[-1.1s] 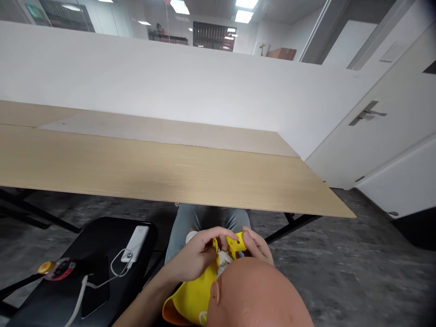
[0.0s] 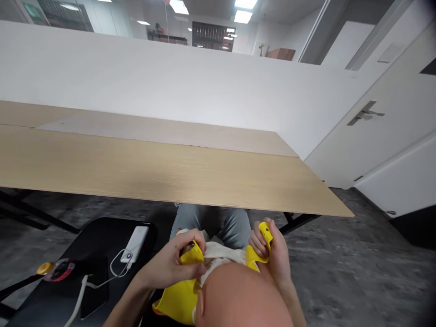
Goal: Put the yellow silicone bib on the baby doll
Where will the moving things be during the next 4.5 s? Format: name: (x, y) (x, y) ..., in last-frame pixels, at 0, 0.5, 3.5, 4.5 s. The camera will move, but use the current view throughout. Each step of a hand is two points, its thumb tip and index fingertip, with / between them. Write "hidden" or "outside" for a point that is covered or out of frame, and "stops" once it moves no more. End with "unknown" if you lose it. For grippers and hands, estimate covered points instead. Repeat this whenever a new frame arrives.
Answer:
baby doll in white pajamas: (238, 296) (228, 291) (223, 143) (223, 143)
yellow silicone bib with orange pocket: (179, 296) (176, 299) (221, 165) (228, 155)
left hand: (204, 267)/(202, 259) (190, 287)/(213, 248) (215, 147)/(212, 149) (222, 169)/(226, 162)
right hand: (266, 222)/(264, 238) (248, 278)/(236, 242) (237, 147)/(236, 150) (234, 133)/(234, 137)

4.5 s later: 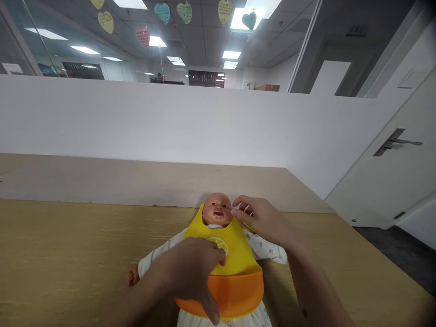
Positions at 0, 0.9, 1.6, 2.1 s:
yellow silicone bib with orange pocket: (226, 261) (220, 256) (219, 269) (219, 268)
left hand: (216, 306)/(224, 268) (235, 312)/(232, 305) unknown
right hand: (234, 210)/(234, 213) (244, 218)/(248, 227) (236, 217)/(233, 217) (232, 199)/(230, 188)

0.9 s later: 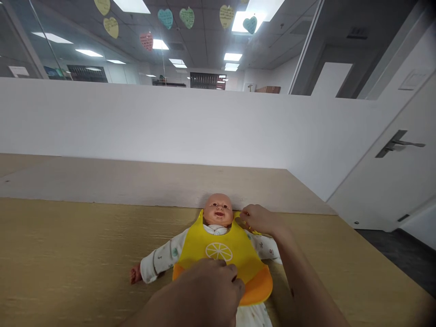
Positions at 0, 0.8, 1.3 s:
yellow silicone bib with orange pocket: (221, 255) (219, 268) (219, 267)
right hand: (244, 218)/(249, 227) (237, 217)/(234, 217) (232, 199)/(230, 188)

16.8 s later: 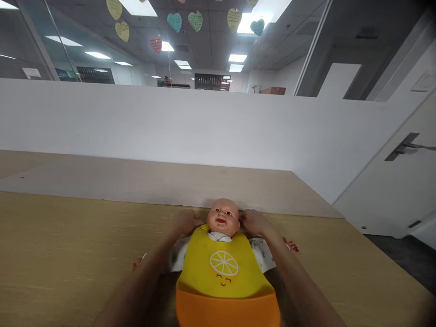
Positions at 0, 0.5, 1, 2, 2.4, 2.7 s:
yellow silicone bib with orange pocket: (224, 278) (221, 269) (224, 272) hidden hidden hidden

